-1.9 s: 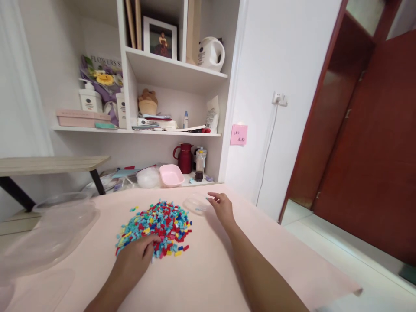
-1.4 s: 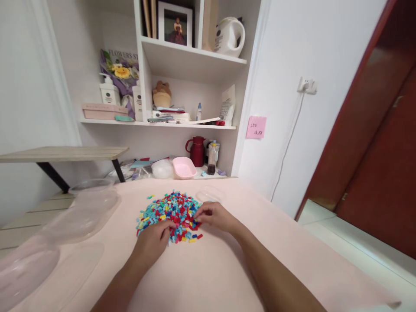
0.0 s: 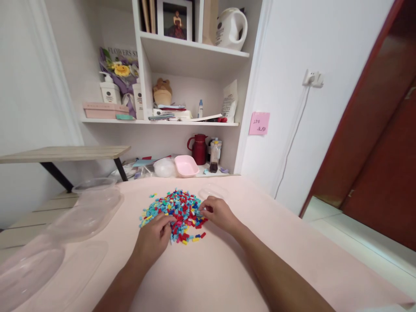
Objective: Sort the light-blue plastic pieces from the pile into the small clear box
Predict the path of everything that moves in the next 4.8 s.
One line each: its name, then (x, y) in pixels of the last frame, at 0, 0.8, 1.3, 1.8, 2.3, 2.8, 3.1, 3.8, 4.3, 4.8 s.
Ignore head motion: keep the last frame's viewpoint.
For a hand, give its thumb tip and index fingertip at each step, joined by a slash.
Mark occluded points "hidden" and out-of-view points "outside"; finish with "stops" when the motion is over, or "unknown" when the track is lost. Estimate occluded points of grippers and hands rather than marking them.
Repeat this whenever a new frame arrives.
left hand: (166, 226)/(178, 221) (174, 229)/(182, 230) (174, 232)/(182, 229) (172, 229)/(180, 228) (172, 228)/(180, 228) (173, 230)/(181, 229) stops
right hand: (203, 213)/(199, 213) (227, 188)/(225, 187) (189, 238)/(184, 228) (195, 226)/(189, 223) (193, 227)/(188, 227) (192, 226)/(187, 227) (194, 218)/(191, 219) (192, 227)/(185, 227) (195, 218)/(190, 220) (191, 226)/(185, 228)

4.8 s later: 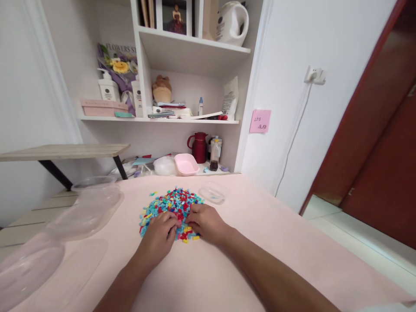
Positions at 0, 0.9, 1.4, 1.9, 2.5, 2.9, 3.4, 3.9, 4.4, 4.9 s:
left hand: (174, 227)/(181, 230) (174, 226)/(180, 230) (174, 226)/(180, 230) (171, 223)/(178, 225) (176, 227)/(182, 231) (166, 221)/(179, 222) (176, 233)/(181, 221) (185, 240)/(186, 221) (179, 238)/(183, 222) (178, 237)/(185, 223)
right hand: (192, 225)/(186, 226) (218, 184)/(216, 186) (208, 199)/(206, 201) (193, 234)/(186, 229) (200, 226)/(198, 226) (204, 219)/(197, 223) (206, 226)/(197, 225) (203, 226)/(196, 228) (217, 188)/(213, 186) (223, 186)/(220, 180)

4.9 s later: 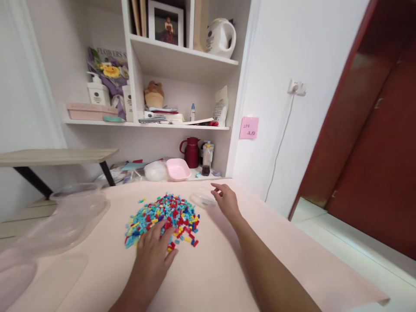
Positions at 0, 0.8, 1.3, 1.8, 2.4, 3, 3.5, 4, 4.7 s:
left hand: (166, 247)/(173, 231) (165, 249)/(173, 235) (165, 245)/(172, 234) (165, 246)/(172, 235) (164, 246)/(170, 232) (167, 244)/(171, 232) (160, 230)/(166, 228) (159, 230)/(165, 229) (149, 236)/(162, 230)
right hand: (213, 192)/(210, 186) (181, 247)/(180, 240) (218, 186)/(216, 187) (217, 189)/(214, 186) (180, 244)/(176, 240) (179, 246)/(174, 244) (207, 195)/(205, 192) (217, 190)/(214, 187) (176, 242)/(171, 240)

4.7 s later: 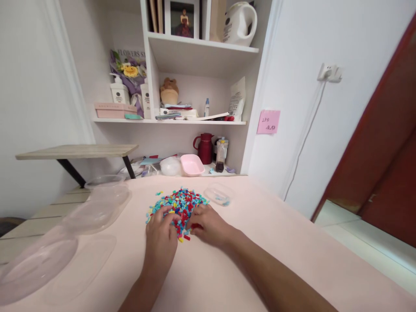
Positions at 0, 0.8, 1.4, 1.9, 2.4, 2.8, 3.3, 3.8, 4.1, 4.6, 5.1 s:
right hand: (192, 232)/(188, 231) (194, 230)/(191, 233) (193, 224)/(192, 226) (193, 225)/(191, 228) (198, 220)/(195, 221) (193, 229)/(189, 228) (190, 229)/(187, 229) (224, 188)/(223, 188) (227, 189)/(223, 184) (192, 235)/(184, 236) (193, 236)/(189, 235)

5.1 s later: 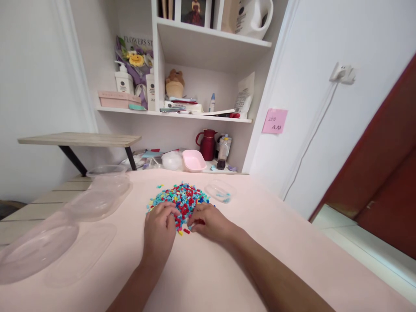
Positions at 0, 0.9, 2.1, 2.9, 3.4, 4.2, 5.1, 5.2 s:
pile of colorful plastic pieces: (180, 201) (180, 201) (180, 201) (180, 201) (180, 201) (180, 201) (180, 201) (190, 206)
left hand: (168, 214)/(179, 217) (157, 213)/(164, 208) (166, 214)/(171, 212) (166, 206)/(168, 201) (151, 215)/(149, 208) (151, 214)/(150, 207) (152, 214)/(155, 212) (160, 218)/(162, 220)
right hand: (192, 230)/(188, 228) (224, 187)/(220, 184) (205, 206)/(200, 206) (187, 227)/(174, 218) (202, 212)/(192, 213) (208, 198)/(202, 199) (211, 205)/(227, 226) (211, 207)/(229, 229)

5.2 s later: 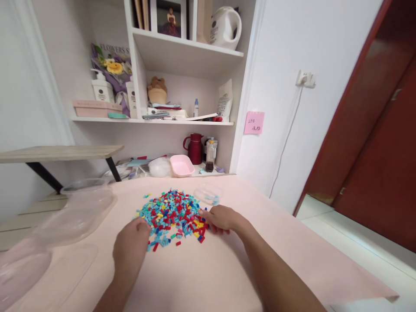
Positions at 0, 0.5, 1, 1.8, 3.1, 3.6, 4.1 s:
left hand: (147, 231)/(149, 233) (164, 228)/(172, 228) (173, 248)/(177, 258) (175, 236)/(187, 232) unknown
right hand: (199, 212)/(217, 233) (188, 217)/(181, 215) (195, 238)/(202, 241) (193, 207)/(187, 205) (209, 213)/(208, 214) (196, 217)/(186, 213) (190, 229)/(182, 226)

